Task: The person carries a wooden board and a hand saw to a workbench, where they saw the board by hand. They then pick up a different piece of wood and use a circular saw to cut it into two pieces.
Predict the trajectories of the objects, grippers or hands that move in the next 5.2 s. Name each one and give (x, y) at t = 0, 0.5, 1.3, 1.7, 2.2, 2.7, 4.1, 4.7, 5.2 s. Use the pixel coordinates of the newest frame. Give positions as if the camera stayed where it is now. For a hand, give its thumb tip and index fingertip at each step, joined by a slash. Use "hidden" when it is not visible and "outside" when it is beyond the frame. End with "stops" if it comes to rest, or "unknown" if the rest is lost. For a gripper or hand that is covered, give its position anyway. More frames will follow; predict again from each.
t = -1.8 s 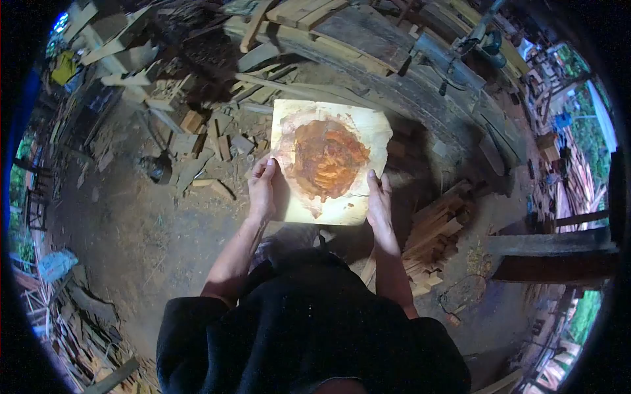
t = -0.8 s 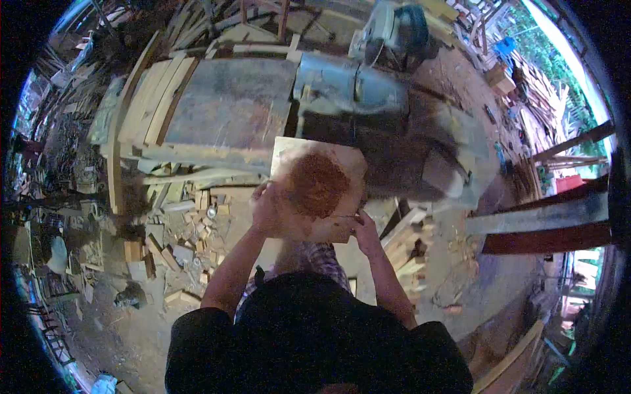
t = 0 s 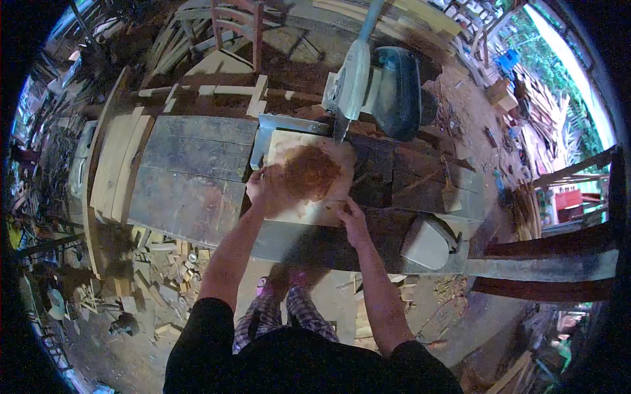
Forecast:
wooden board with brown stain: (309, 178) (306, 172) (301, 171) (301, 172) (300, 172) (300, 172) (295, 173) stops
miter saw with teal handle: (377, 91) (377, 91) (361, 83) (359, 86) (351, 103) (349, 107) (336, 123) (335, 131) (339, 137)
left hand: (270, 171)/(269, 170) (266, 164)/(264, 163) (290, 206)/(271, 180) stops
right hand: (339, 210)/(343, 196) (332, 208)/(339, 191) (418, 62)/(400, 74) (393, 45)/(377, 66) (386, 70)/(371, 92) (383, 78)/(368, 98) (369, 111)/(358, 129) (367, 127)/(357, 138) (366, 139)/(361, 138)

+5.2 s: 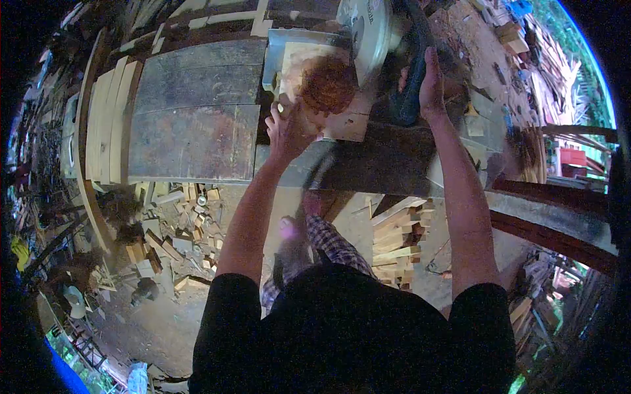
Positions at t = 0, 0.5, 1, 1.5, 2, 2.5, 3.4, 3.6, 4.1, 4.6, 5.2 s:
wooden board with brown stain: (324, 91) (323, 91) (321, 91) (320, 91) (320, 90) (325, 91) (322, 138) (297, 204) (298, 236) (326, 132) (328, 92)
miter saw with teal handle: (389, 49) (386, 47) (384, 52) (381, 53) (385, 48) (402, 5) stops
left hand: (317, 133)/(301, 99) (318, 133)/(299, 98) (316, 132)/(298, 98) (315, 133)/(296, 101) (315, 126)/(295, 102) (311, 133)/(294, 102) (272, 149)/(279, 134) (252, 193)/(245, 163) (255, 202)/(236, 184) (288, 142)/(278, 137) (292, 96)/(280, 93)
right hand: (424, 56)/(412, 52) (421, 60)/(405, 57) (411, 70)/(404, 64) (401, 83)/(396, 76) (414, 64)/(400, 64) outside (399, 216)/(395, 208) (371, 221)/(377, 205) (356, 246)/(348, 242) (373, 157)/(371, 154) (372, 114)/(381, 113)

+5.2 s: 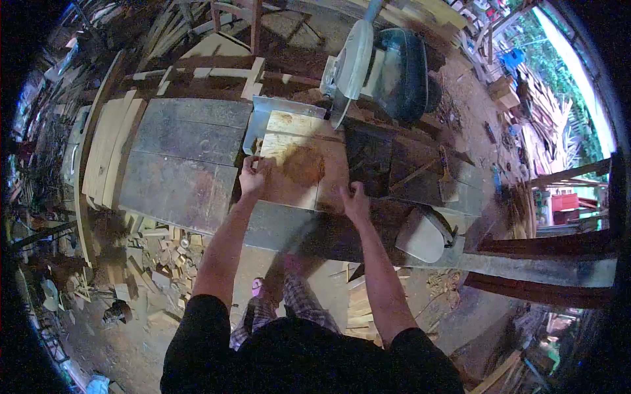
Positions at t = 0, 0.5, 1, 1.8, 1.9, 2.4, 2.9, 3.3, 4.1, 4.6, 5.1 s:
miter saw with teal handle: (382, 73) (382, 73) (380, 77) (365, 105) (365, 105) (363, 105) (359, 105) (361, 106) (359, 109) stops
right hand: (345, 186)/(357, 185) (437, 47)/(428, 58) (387, 62)/(387, 68) (365, 123)/(366, 124) (363, 126)/(366, 125) (363, 128)/(366, 126) (358, 127)/(365, 122) (360, 126)/(364, 125) (358, 128)/(362, 125) (356, 134)/(360, 131) (356, 133)/(360, 128)

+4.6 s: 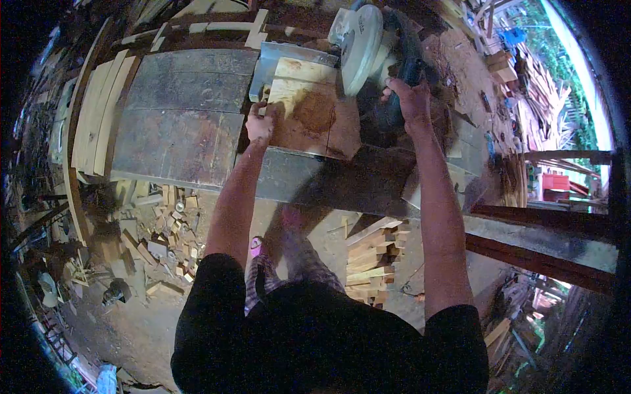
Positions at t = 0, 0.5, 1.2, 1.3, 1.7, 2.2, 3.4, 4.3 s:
miter saw with teal handle: (381, 59) (381, 59) (388, 45) (392, 39) (397, 24) (394, 33) (386, 44) (378, 58)
left hand: (276, 108)/(263, 103) (274, 108)/(264, 104) (273, 108)/(263, 104) (274, 109)/(263, 105) (275, 109)/(263, 105) (278, 112)/(260, 102) (295, 146)/(302, 129) (293, 145)/(300, 130)
right hand: (389, 80)/(391, 78) (389, 79)/(391, 74) (441, 41)/(417, 50) (446, 31)/(420, 41) outside/(419, 13) (443, 5)/(420, 23) (433, 26)/(409, 43) (421, 53)/(396, 66)

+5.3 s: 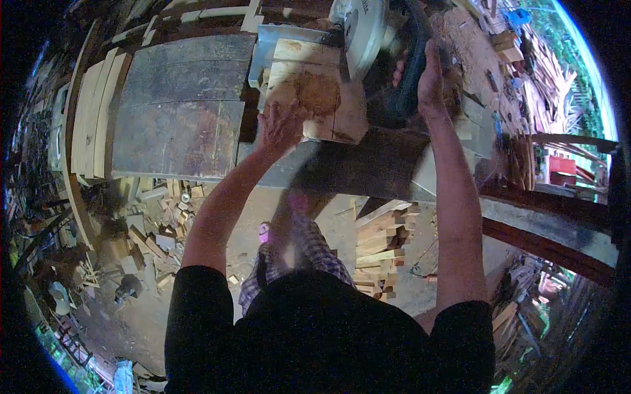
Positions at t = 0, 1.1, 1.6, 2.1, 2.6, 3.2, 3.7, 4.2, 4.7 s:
wooden board with brown stain: (315, 93) (312, 93) (313, 91) (311, 93) (309, 93) (313, 89) (314, 90) (311, 119) (291, 225)
miter saw with teal handle: (385, 43) (383, 49) (382, 50) (378, 53) (376, 50) (400, 19) (406, 1) stops
left hand: (300, 132)/(303, 115) (299, 131)/(307, 111) (299, 134)/(307, 111) (297, 134)/(305, 112) (298, 129)/(302, 110) (298, 129)/(305, 113) (291, 122)/(304, 105) (273, 150)/(287, 140) (255, 221)/(262, 178)
right hand: (431, 43)/(405, 54) (419, 62)/(396, 64) (412, 70)/(396, 67) (403, 81)/(386, 77) (403, 78)/(381, 81) outside/(428, 11) outside (405, 178)/(407, 174) (338, 238)/(341, 219)

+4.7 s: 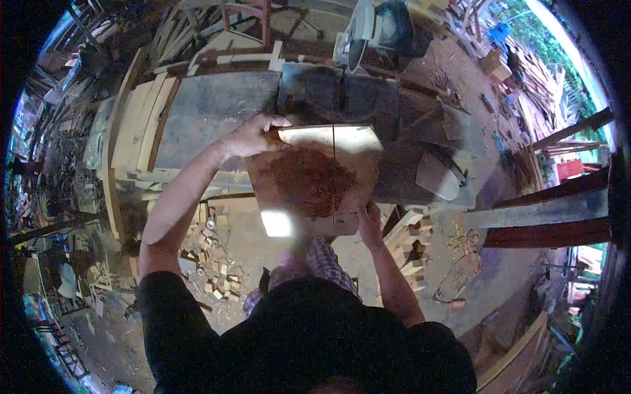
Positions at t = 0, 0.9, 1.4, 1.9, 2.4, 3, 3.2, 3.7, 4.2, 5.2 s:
wooden board with brown stain: (314, 180) (336, 148) (299, 187) (247, 233) (217, 193) (239, 194) (226, 215) (205, 253) (309, 159) (319, 117)
miter saw with teal handle: (381, 28) (381, 28) (381, 28) (381, 28) (381, 28) (381, 28) (381, 28) (381, 28) (381, 28) (380, 44)
narrow wooden offcut: hidden hidden hidden hidden hidden (261, 153) (262, 154) (235, 202) (213, 249) (213, 249)
left hand: (290, 151)/(295, 129) (307, 157)/(302, 146) (264, 191)/(268, 200) (217, 256)/(226, 257) (200, 222)/(212, 217) (226, 213)/(244, 212) (212, 232)/(227, 237) (188, 268)/(198, 268) (291, 150)/(285, 158) (302, 111)/(286, 110)
right hand: (353, 203)/(355, 193) (373, 152)/(366, 161) (344, 176)/(343, 172) (261, 177)/(274, 189) (205, 134)/(223, 124) (211, 149)/(218, 132) (210, 151)/(219, 132) (223, 211)/(224, 209) (331, 187)/(328, 184) (383, 12)/(382, 21)

